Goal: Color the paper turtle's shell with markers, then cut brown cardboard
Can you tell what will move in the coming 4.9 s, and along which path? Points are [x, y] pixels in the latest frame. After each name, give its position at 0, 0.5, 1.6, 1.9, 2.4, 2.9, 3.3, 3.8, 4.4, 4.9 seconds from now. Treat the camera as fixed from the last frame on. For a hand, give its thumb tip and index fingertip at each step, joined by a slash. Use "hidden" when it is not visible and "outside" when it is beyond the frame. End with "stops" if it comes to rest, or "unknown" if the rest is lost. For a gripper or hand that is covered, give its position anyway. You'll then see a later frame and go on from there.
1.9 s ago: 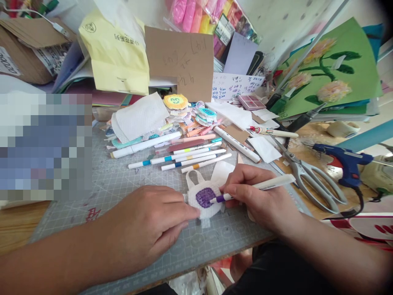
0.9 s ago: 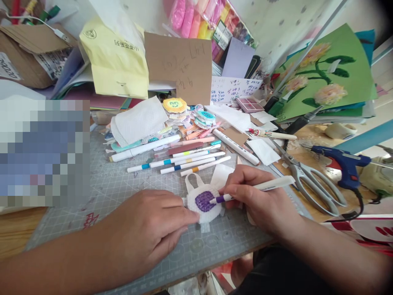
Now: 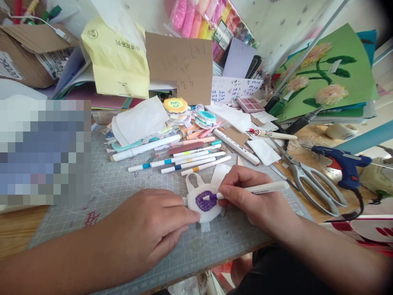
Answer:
white marker with purple tip: [247, 192] [248, 185] [248, 187] [251, 183] [247, 184] [256, 181] [253, 185] [256, 182] [254, 187] [256, 186]
right hand: [219, 188]/[228, 197] [221, 183]/[230, 192] [224, 185]/[232, 192] [223, 181]/[232, 189] [221, 179]/[231, 187] [220, 188]/[232, 189] [219, 188]/[230, 192] [220, 190]/[232, 193] [220, 194]/[234, 198] [220, 192]/[233, 197]

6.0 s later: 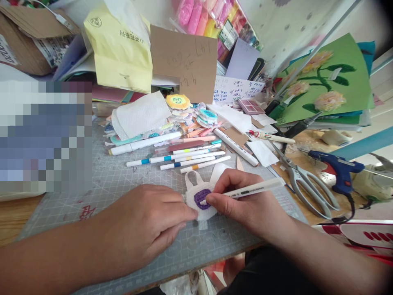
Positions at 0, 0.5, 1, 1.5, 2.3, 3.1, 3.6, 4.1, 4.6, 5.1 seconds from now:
white marker with purple tip: [244, 192] [241, 191] [247, 181] [257, 172] [321, 180] hidden hidden [264, 243] [187, 149] [184, 150]
left hand: [183, 221]/[200, 224] [182, 221]/[197, 225] [183, 221]/[198, 226] [183, 219]/[198, 224] [178, 183]/[192, 178] unknown
right hand: [206, 198]/[218, 201] [204, 196]/[216, 201] [209, 184]/[220, 190] [221, 170]/[230, 178] [270, 170]/[272, 172] unknown

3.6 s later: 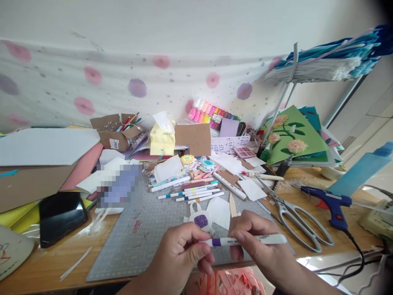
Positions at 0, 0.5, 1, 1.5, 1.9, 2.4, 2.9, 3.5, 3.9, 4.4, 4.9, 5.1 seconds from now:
white marker with purple tip: [243, 241] [217, 226] [193, 187] stops
reddish-brown marker: [194, 184] [194, 184] [194, 184] [193, 185] [206, 185] [235, 207] [227, 200] [221, 199] [222, 197] stops
left hand: [217, 246]/[210, 250] [195, 231]/[194, 235] [180, 187]/[177, 190] [177, 187]/[177, 189] [185, 185]/[187, 188] [197, 206]/[195, 217] [194, 209]/[199, 213] [194, 220]/[195, 221] stops
right hand: [233, 233]/[240, 250] [233, 210]/[235, 216] [225, 199]/[221, 196] [229, 205]/[225, 207] [219, 209]/[217, 205] [219, 195]/[222, 205] [211, 196]/[220, 203] [205, 198]/[214, 204] [207, 195]/[215, 202] stops

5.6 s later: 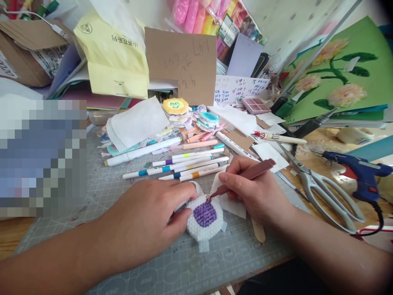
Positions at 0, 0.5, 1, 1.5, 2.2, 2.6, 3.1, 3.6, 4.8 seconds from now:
reddish-brown marker: [243, 178] [242, 180] [246, 180] [246, 180] [250, 183] [252, 182] [251, 183] [248, 185] [252, 190]
right hand: [215, 175]/[230, 185] [214, 175]/[228, 185] [217, 177]/[233, 187] [218, 179]/[233, 187] [224, 184]/[239, 191] [223, 183]/[237, 188] [222, 187]/[239, 192] [222, 188]/[237, 194] [220, 195]/[239, 199]

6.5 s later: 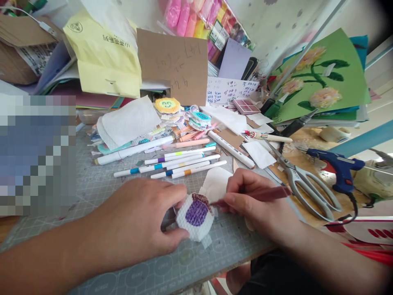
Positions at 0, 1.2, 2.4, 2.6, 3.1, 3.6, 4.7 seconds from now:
reddish-brown marker: [251, 197] [250, 192] [249, 194] [250, 194] [243, 187] [242, 186] [253, 177]
left hand: [176, 224]/[172, 220] [180, 230]/[170, 219] [178, 227]/[171, 220] [178, 228]/[170, 221] [179, 231]/[172, 219] stops
right hand: [222, 198]/[235, 202] [224, 195]/[236, 199] [221, 193]/[233, 197] [222, 195]/[234, 199] [216, 190]/[227, 193] [212, 188]/[223, 192] [224, 174]/[234, 181]

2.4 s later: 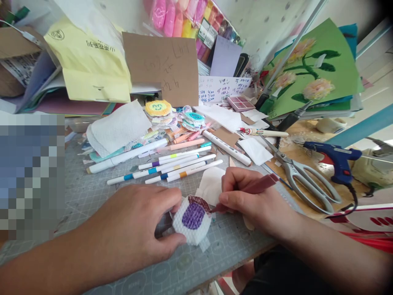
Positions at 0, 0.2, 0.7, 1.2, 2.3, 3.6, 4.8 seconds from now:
reddish-brown marker: [245, 193] [246, 194] [238, 187] [237, 186] [247, 176] [240, 204] [244, 199]
left hand: [176, 232]/[168, 225] [176, 233]/[167, 226] [177, 236]/[169, 225] [177, 237]/[169, 225] [179, 236]/[167, 231] [186, 232]/[167, 233] [181, 233]/[168, 235]
right hand: [217, 195]/[229, 198] [218, 196]/[230, 200] [212, 191]/[223, 195] [207, 190]/[218, 193] [218, 175]/[229, 181] [216, 204]/[224, 210] [221, 198]/[229, 205]

